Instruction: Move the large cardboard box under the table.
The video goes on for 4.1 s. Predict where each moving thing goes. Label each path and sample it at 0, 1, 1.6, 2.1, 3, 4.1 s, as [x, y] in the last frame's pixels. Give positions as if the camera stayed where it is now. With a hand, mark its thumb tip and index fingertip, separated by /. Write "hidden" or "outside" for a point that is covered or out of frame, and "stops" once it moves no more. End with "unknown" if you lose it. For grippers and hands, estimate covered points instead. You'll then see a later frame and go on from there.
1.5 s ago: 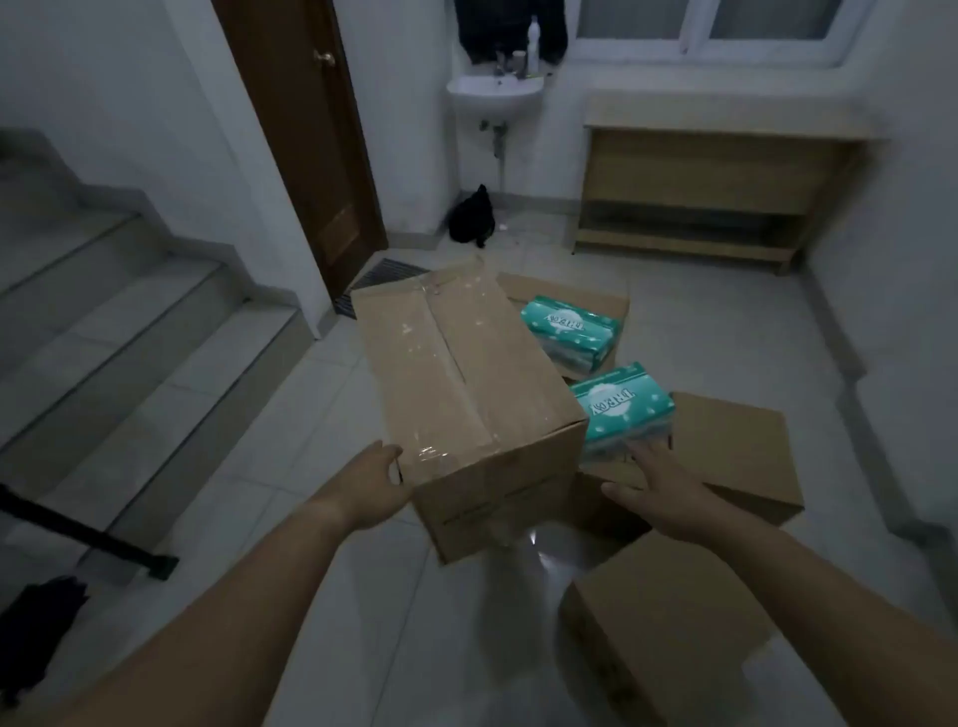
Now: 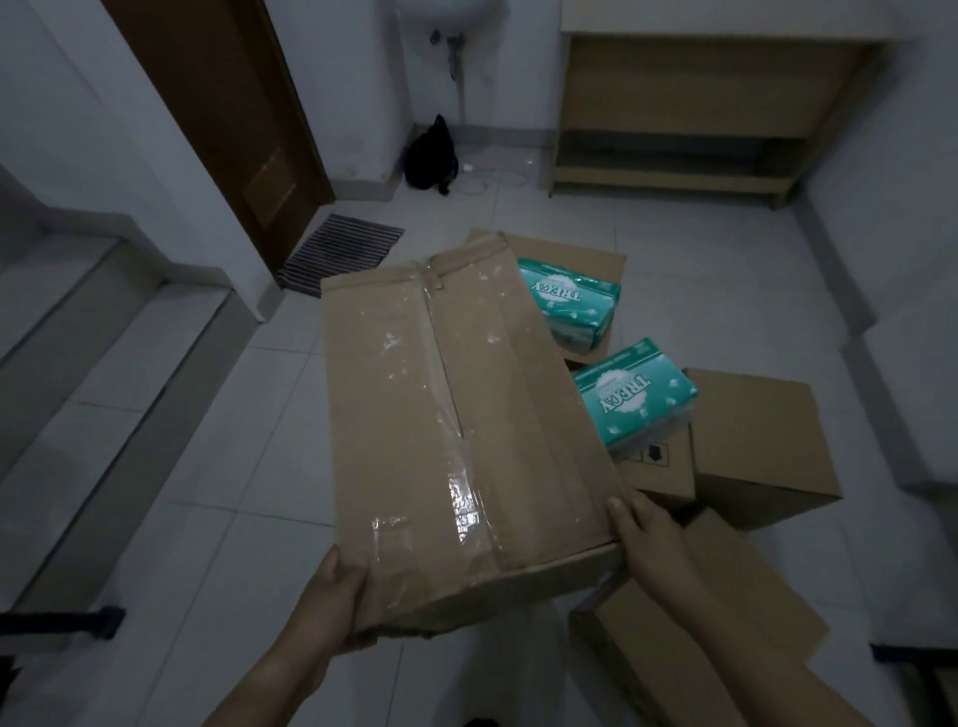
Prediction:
large worn cardboard box: [461, 442] outside outside outside outside [874, 151]
right hand: [612, 500]/[595, 497] outside outside outside outside outside

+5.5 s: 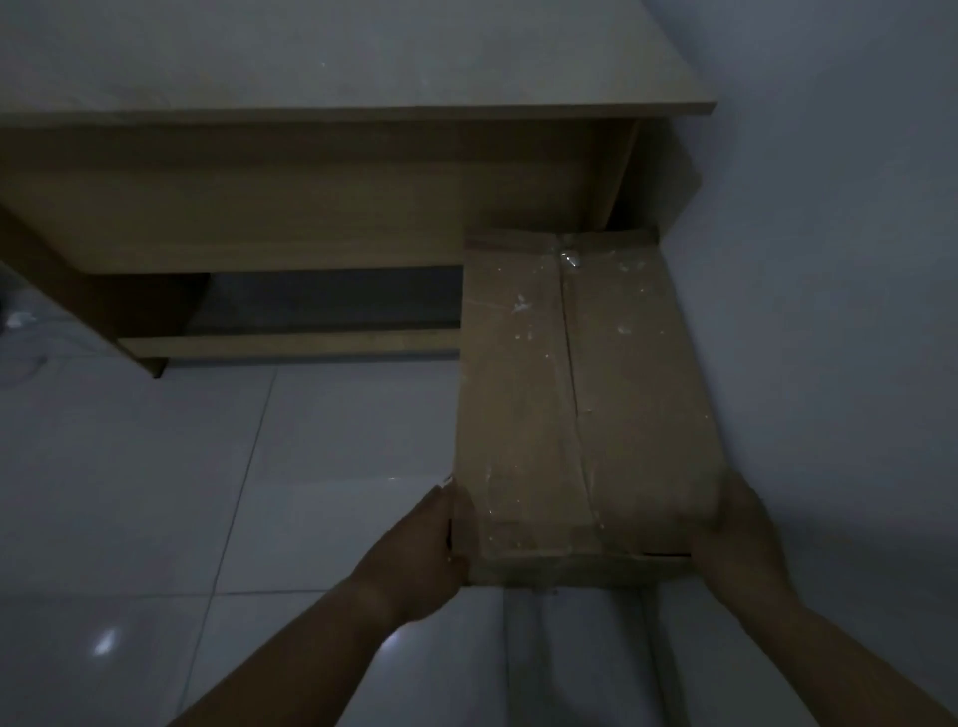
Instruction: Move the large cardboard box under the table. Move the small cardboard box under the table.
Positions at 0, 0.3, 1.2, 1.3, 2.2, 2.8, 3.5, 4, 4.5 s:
left hand: [474, 541]/[481, 472] [344, 582]/[331, 463] unknown
right hand: [675, 515]/[694, 476] [613, 547]/[618, 437] unknown

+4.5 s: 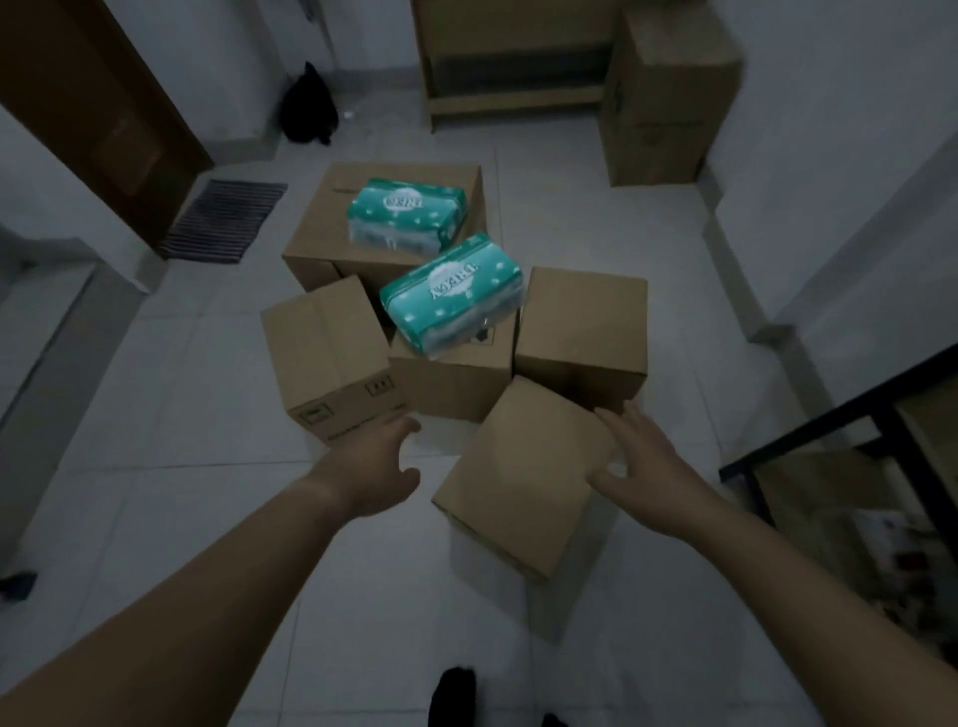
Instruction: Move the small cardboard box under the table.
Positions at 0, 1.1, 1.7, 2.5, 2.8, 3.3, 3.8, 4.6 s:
small plain-topped cardboard box: [527, 477] [523, 481] [528, 494] [771, 264] outside outside outside outside
left hand: [422, 464]/[420, 417] [463, 504]/[451, 469] [470, 489]/[474, 465] [574, 301]/[582, 202] outside outside outside outside
right hand: [581, 468]/[600, 402] [542, 549]/[559, 530] [568, 558]/[578, 536] outside outside outside outside outside

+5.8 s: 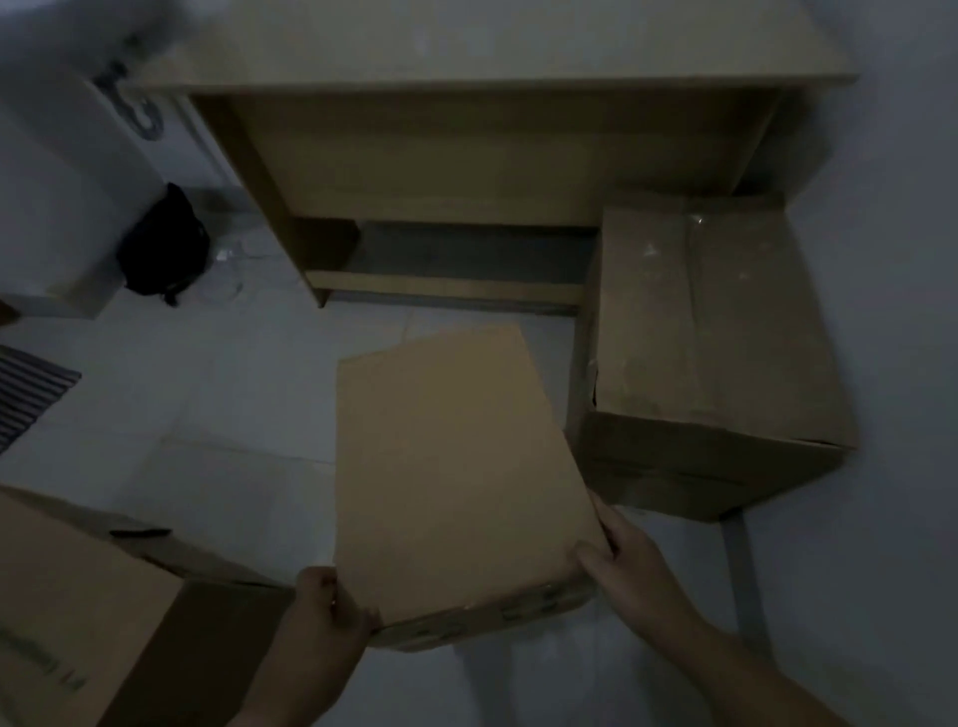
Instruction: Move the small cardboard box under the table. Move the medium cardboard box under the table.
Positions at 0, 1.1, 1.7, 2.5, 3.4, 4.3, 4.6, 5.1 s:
small plain-topped cardboard box: [461, 483] [501, 490] [507, 497] stops
left hand: [376, 602]/[345, 580] [484, 601]/[465, 566] [362, 531]/[341, 436] unknown
right hand: [580, 546]/[574, 485] [588, 539]/[585, 510] [482, 486]/[509, 396] unknown

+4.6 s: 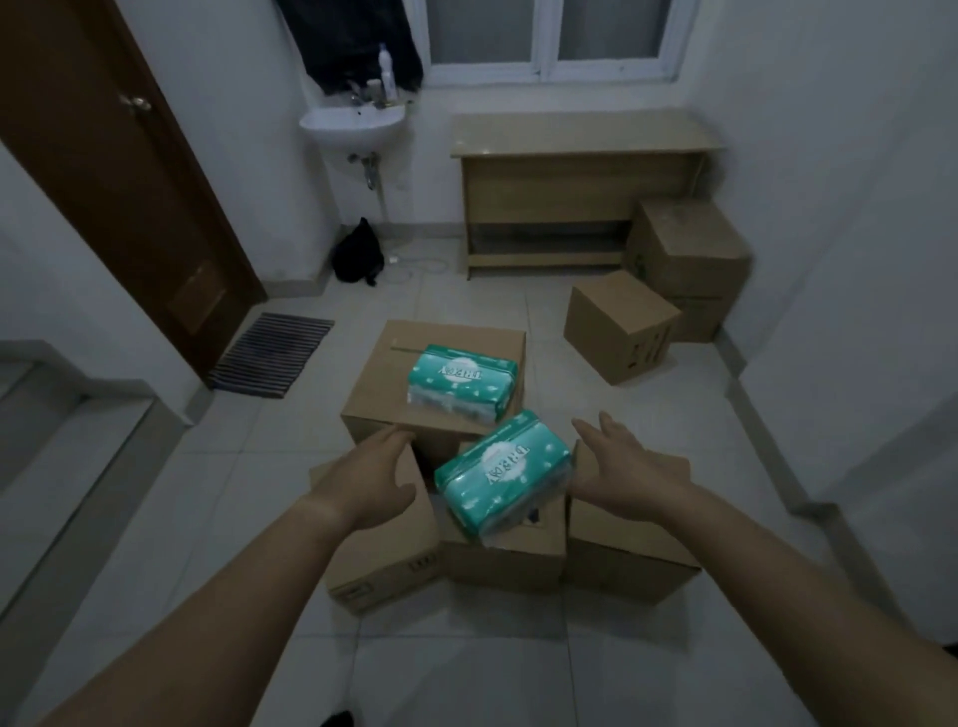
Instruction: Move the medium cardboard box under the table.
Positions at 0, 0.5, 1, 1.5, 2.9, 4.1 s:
medium taped cardboard box: [377, 540] [377, 540] [377, 540] [386, 525] [319, 376] [709, 240]
left hand: [418, 486]/[415, 433] [273, 495]/[278, 460] [309, 544]/[314, 516] [330, 526]/[310, 516] [183, 423]/[185, 388] [589, 306]/[580, 247]
right hand: [559, 485]/[576, 412] [378, 504]/[397, 464] [381, 527]/[404, 503] [394, 523]/[410, 502] [326, 412]/[344, 380] [896, 341]/[921, 281]

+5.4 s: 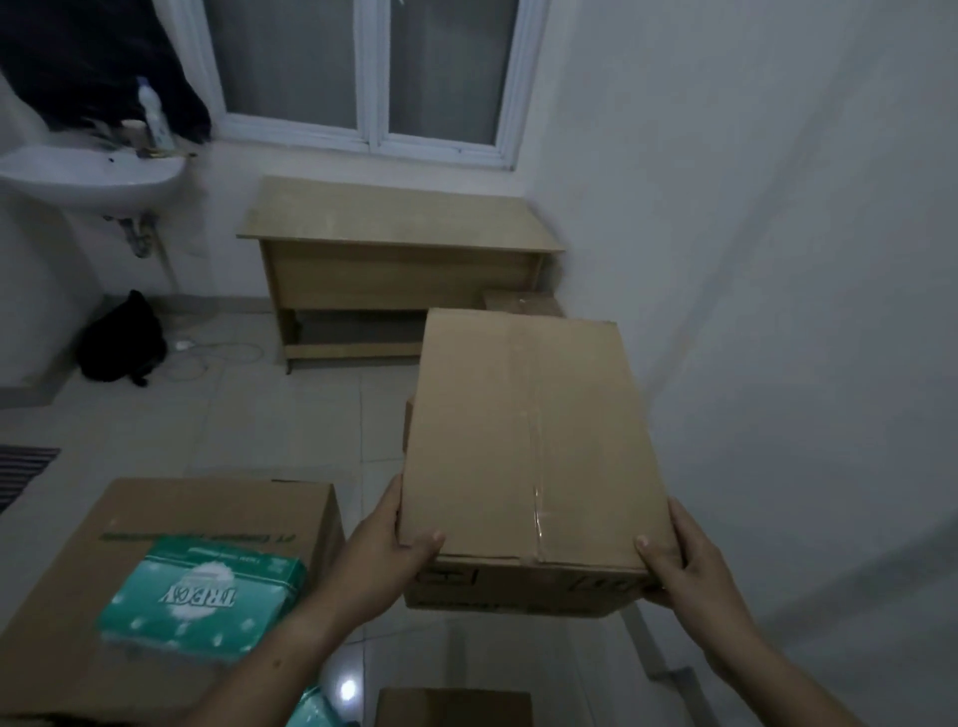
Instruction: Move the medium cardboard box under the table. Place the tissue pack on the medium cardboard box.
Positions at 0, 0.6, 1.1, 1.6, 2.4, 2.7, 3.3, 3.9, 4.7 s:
medium taped cardboard box: [528, 462] [489, 530] [473, 517] [458, 493] [457, 504] stops
left hand: [443, 532]/[431, 470] [459, 546]/[438, 520] [445, 549]/[434, 522] [442, 534]/[419, 512] [409, 548]/[395, 516] [276, 619]/[266, 568] outside unknown
right hand: [639, 539]/[644, 496] [548, 568]/[559, 538] [524, 551]/[531, 526] [506, 519]/[506, 499] [474, 533]/[482, 492] [441, 604]/[466, 528] outside unknown

